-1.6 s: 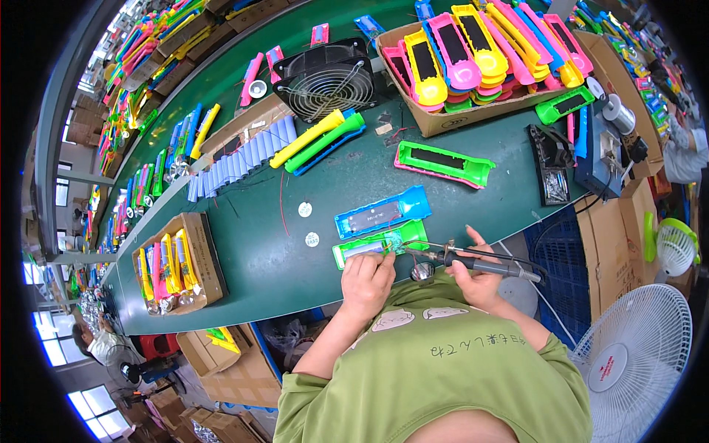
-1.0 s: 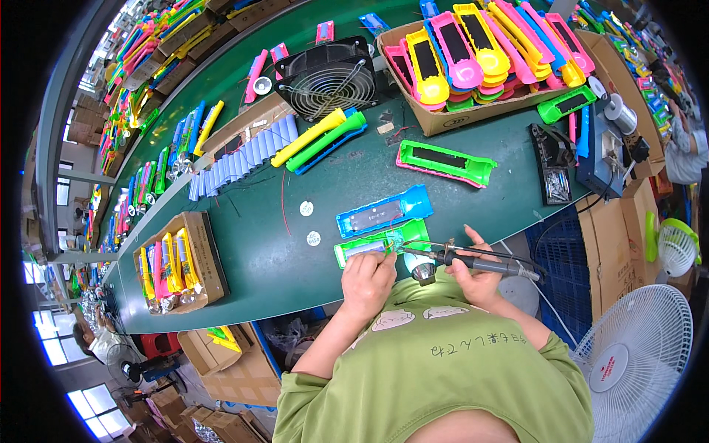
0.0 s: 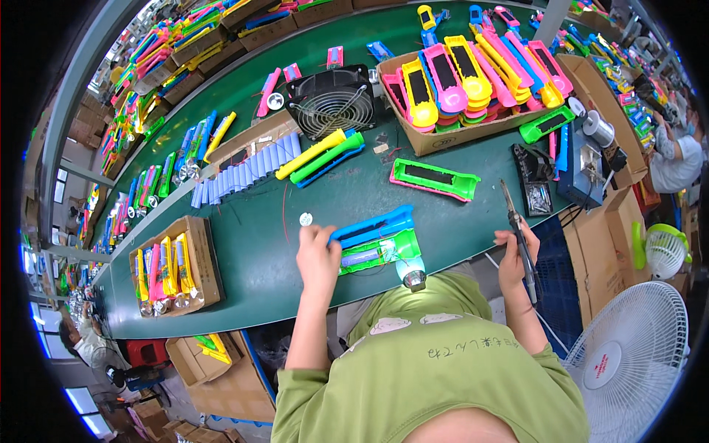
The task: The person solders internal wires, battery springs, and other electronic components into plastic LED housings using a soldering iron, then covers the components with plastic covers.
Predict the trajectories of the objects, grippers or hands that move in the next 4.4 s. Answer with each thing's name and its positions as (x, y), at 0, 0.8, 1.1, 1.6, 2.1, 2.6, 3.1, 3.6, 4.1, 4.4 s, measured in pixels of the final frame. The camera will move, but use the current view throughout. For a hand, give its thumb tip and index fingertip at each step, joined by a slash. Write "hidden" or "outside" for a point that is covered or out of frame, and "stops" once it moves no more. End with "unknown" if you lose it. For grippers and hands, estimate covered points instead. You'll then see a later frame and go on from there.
soldering iron: (520, 238) (515, 221) (512, 219) (516, 219) (454, 187) (445, 217) (428, 224) (447, 246) (440, 229) (440, 229)
green LED housing with battery: (379, 253) (389, 16) (372, 39) (391, 33) stops
blue solar panel cover: (372, 227) (374, 13) (365, 31) (376, 32) stops
blue LED housing with battery: (380, 51) (380, 51) (380, 51) (417, 3) (379, 263) (384, 247) (390, 252) (382, 260) stops
green solar panel cover: (434, 178) (434, 178) (434, 178) (434, 178) (422, 183) (403, 203) (397, 223) (403, 231) (396, 236) (397, 236)
left hand: (335, 248)/(333, 231) (367, 34)/(344, 27) (369, 59)/(361, 45) (391, 2)/outside (369, 281)/(376, 243) (395, 263)/(405, 254) (391, 260)/(393, 253) (364, 232)/(365, 229) (365, 236)/(365, 237) (364, 235)/(364, 236)
right hand: (510, 235)/(517, 226) (507, 206)/(510, 201) (505, 211)/(509, 207) (504, 205)/(509, 199) (461, 197)/(460, 180) (446, 215)/(439, 204) (431, 232)/(422, 213) (438, 246)/(437, 233) (422, 232)/(423, 227) (421, 232)/(422, 227)

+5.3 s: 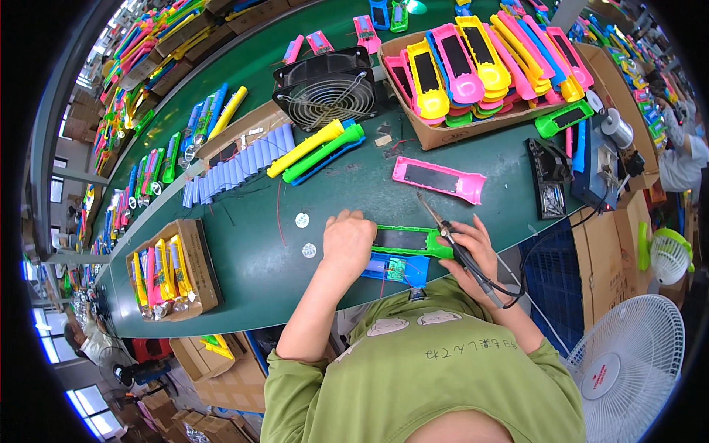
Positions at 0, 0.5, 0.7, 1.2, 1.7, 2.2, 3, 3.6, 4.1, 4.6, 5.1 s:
soldering iron: (460, 249) (459, 250) (460, 251) (461, 254) (452, 233) (449, 232) (446, 231) (462, 234) (462, 253) stops
left hand: (364, 238)/(365, 239) (377, 247)/(373, 235) (363, 249)/(359, 237) (362, 248)/(363, 241) (366, 239)/(365, 237) (372, 240)/(371, 238) (366, 238)/(368, 236) (367, 237)/(367, 237) (365, 235)/(364, 236) (367, 237)/(371, 232) (407, 264)/(413, 258)

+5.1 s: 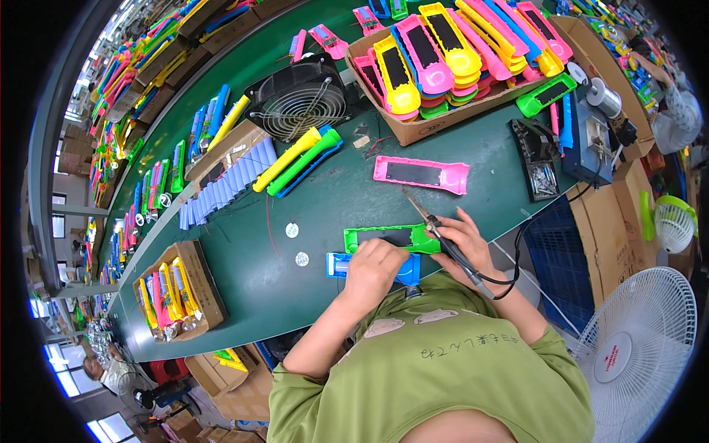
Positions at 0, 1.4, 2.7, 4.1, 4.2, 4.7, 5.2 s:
soldering iron: (450, 246) (468, 257) (475, 267) (476, 259) (476, 259) (473, 260) (478, 265)
blue LED housing with battery: (373, 266) (372, 265) (377, 247) stops
green solar panel cover: (391, 238) (382, 237) (379, 216) stops
left hand: (399, 262)/(404, 255) (389, 239)/(388, 240) (389, 257)/(385, 253) (384, 257)/(380, 255) (384, 260)/(380, 258) (340, 282)/(334, 269) (388, 270)/(391, 257)
right hand: (434, 254)/(440, 231) (443, 263)/(454, 240) (446, 270)/(452, 259) (456, 259)/(460, 248) (455, 260)/(460, 249) (452, 260)/(455, 250) (459, 265)/(460, 255)

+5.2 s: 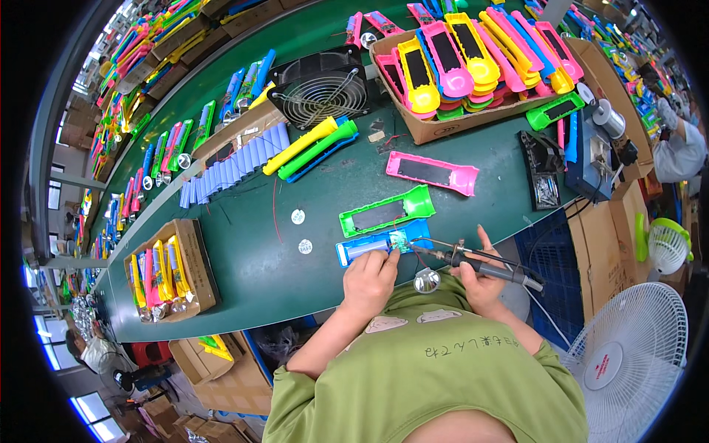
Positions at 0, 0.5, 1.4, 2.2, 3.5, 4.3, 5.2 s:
soldering iron: (481, 266) (479, 267) (492, 250) (505, 203) (511, 206) (504, 65) (448, 232)
blue LED housing with battery: (383, 243) (384, 243) (384, 242) (390, 243) (409, 7) stops
green solar panel cover: (387, 212) (387, 212) (387, 212) (382, 228) hidden outside outside
pink solar panel cover: (431, 173) (431, 173) (431, 173) (455, 174) (457, 183) (461, 177) (461, 177)
pink LED housing with battery: (382, 23) (382, 23) (382, 23) (382, 23) outside (372, 253) (366, 265)
yellow solar panel cover: hidden hidden hidden hidden hidden (509, 38) (389, 233)
left hand: (391, 266)/(396, 252) (390, 268)/(398, 254) (390, 266)/(399, 254) (367, 261)/(350, 250) outside (382, 265)/(390, 235) (340, 234)/(343, 228)
right hand: (462, 264)/(464, 256) (459, 265)/(463, 259) (476, 249)/(481, 237) (488, 197)/(503, 177) (485, 218)/(510, 193) (502, 69)/(504, 43) (434, 233)/(439, 220)

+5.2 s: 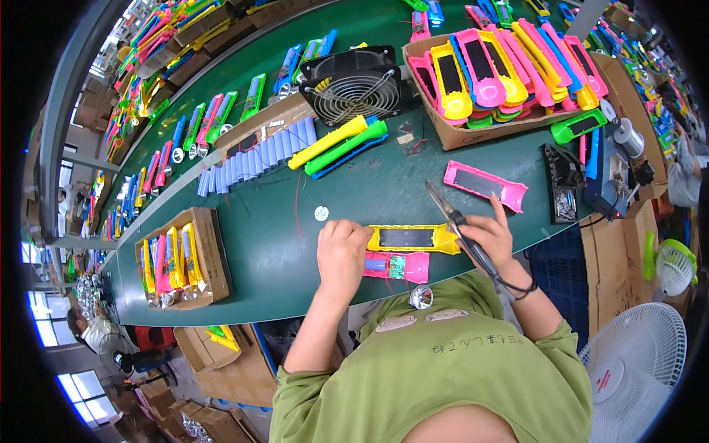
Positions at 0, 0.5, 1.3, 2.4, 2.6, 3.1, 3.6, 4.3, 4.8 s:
soldering iron: (470, 240) (456, 231) (473, 241) (469, 246) (467, 247) (495, 250) (475, 237) (462, 265) (444, 251)
yellow solar panel cover: (412, 237) (411, 239) (414, 241) (413, 240) (411, 240) (393, 242) (395, 240) (394, 240) (400, 218)
left hand: (363, 235)/(367, 230) (375, 241)/(374, 242) (375, 238)/(372, 239) (393, 272)/(405, 262) (406, 266)/(410, 258) (399, 243)/(400, 242) (396, 242)/(397, 243) (396, 243)/(397, 242) (393, 268)/(397, 256)
right hand: (456, 240)/(462, 228) (440, 233)/(440, 227) (455, 243)/(458, 232) (450, 257)/(459, 229) (447, 257)/(456, 228) (465, 252)/(472, 237) (461, 241)/(463, 232) (437, 272)/(451, 245) (429, 273)/(436, 230)

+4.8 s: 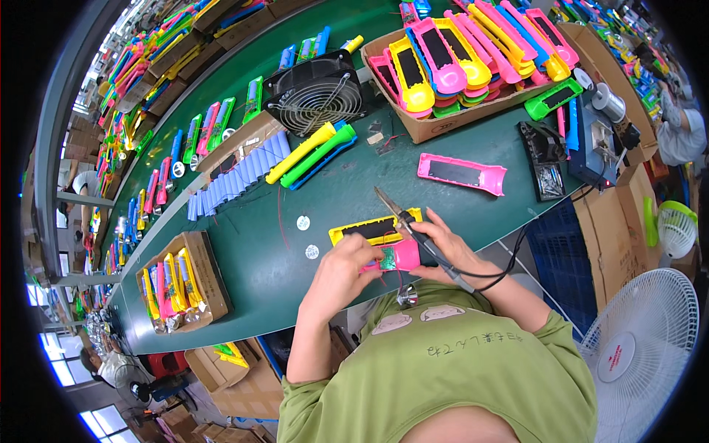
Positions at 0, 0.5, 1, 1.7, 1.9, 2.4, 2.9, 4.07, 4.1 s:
soldering iron: (427, 246) (447, 243) (473, 265) (469, 258) (469, 258) (477, 257) (477, 255) (470, 266) (469, 266)
left hand: (378, 269)/(380, 256) (385, 273)/(392, 262) (392, 261)/(390, 258) (385, 262)/(381, 261) (385, 260)/(381, 260) (384, 258)/(380, 256) (339, 284)/(348, 275) (385, 272)/(388, 257) (385, 272)/(388, 257)
right hand: (415, 270)/(414, 225) (426, 272)/(434, 229) (448, 267)/(451, 257) (447, 258)/(451, 250) (448, 258)/(452, 249) (455, 256)/(458, 246) (457, 256)/(462, 244) (447, 267)/(453, 259) (447, 267)/(453, 259)

